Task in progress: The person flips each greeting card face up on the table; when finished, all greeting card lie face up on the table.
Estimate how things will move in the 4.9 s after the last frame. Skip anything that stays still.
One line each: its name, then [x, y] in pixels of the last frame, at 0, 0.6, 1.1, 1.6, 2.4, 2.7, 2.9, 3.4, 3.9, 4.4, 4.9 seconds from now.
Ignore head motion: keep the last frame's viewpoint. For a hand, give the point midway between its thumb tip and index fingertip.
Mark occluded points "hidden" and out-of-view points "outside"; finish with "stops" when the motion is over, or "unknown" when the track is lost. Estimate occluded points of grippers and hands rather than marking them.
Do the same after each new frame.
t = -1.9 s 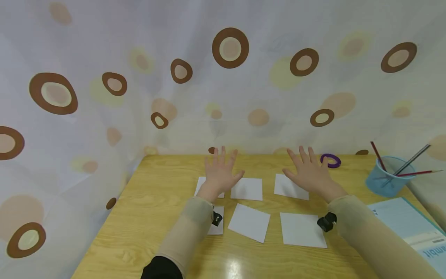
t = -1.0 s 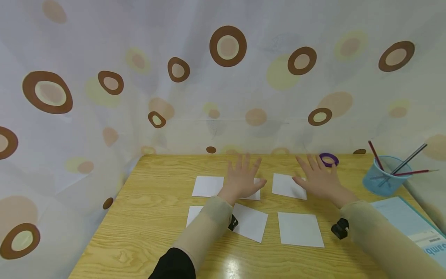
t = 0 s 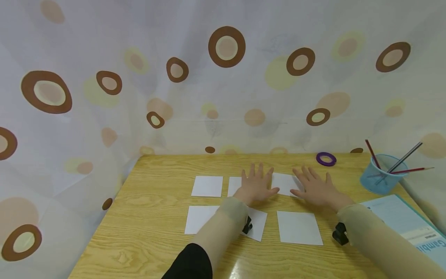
right hand: [293, 178] [295, 184] [296, 183] [297, 183] [297, 186] stops

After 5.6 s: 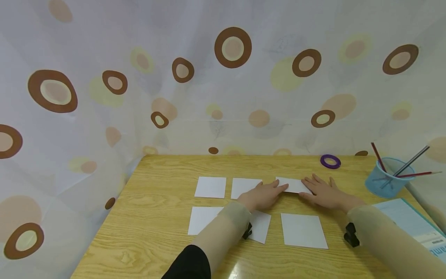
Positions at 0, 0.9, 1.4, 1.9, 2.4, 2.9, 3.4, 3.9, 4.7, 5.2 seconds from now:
greeting card with red flowers: [293, 186] [292, 180] [292, 176] [292, 172] [292, 169] [293, 168] [292, 168] [293, 171] [291, 176] [291, 177]
left hand: [287, 188] [286, 181] [284, 177] [284, 175] [284, 172] [282, 169] [280, 168] [279, 170] [278, 174] [278, 176]
right hand: [302, 185] [303, 176] [304, 174] [308, 167] [310, 164] [311, 163] [310, 162] [310, 165] [310, 175] [309, 178]

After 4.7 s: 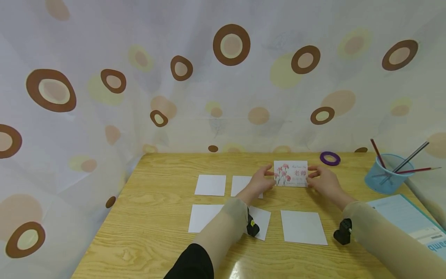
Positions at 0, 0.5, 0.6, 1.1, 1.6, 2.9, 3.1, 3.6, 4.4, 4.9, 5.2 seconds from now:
left hand: [277, 172] [278, 173] [278, 174] [279, 175] [279, 175] [280, 180] [284, 186] [288, 193] [292, 211] [292, 219] [290, 221]
right hand: [309, 173] [309, 175] [308, 175] [308, 178] [308, 180] [310, 182] [308, 186] [308, 196] [313, 211] [315, 218] [315, 219]

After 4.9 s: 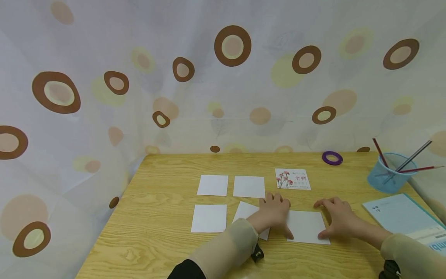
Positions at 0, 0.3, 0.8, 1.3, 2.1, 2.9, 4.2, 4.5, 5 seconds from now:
greeting card with red calligraphy: [307, 227] [307, 227] [307, 226] [307, 225] [307, 221] [308, 209] stops
left hand: [294, 219] [292, 221] [292, 218] [292, 218] [292, 208] [291, 193] [292, 191] [294, 192] [293, 196]
right hand: [317, 218] [317, 219] [316, 218] [318, 216] [321, 208] [325, 200] [324, 201] stops

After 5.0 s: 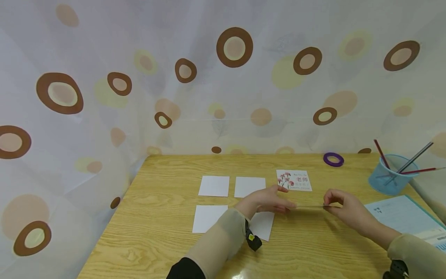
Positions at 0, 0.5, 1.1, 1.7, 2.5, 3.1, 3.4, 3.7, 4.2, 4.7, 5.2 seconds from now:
left hand: [294, 197] [295, 199] [294, 198] [294, 200] [295, 201] [295, 198] [295, 197] [294, 196] [292, 195] [289, 192] [287, 190]
right hand: [325, 204] [325, 206] [319, 208] [314, 205] [316, 202] [320, 203] [320, 207] stops

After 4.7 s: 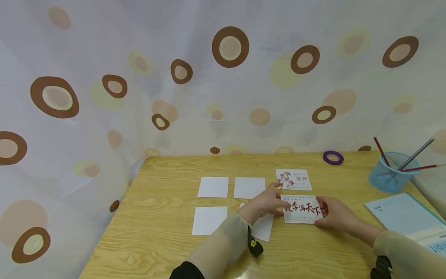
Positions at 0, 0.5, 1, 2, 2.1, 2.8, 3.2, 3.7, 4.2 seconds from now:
left hand: [289, 192] [286, 190] [286, 190] [270, 182] [268, 181] [251, 177] [242, 177] stops
right hand: [317, 207] [317, 207] [316, 206] [303, 189] [300, 188] [281, 179] [274, 178] [265, 180] [260, 187]

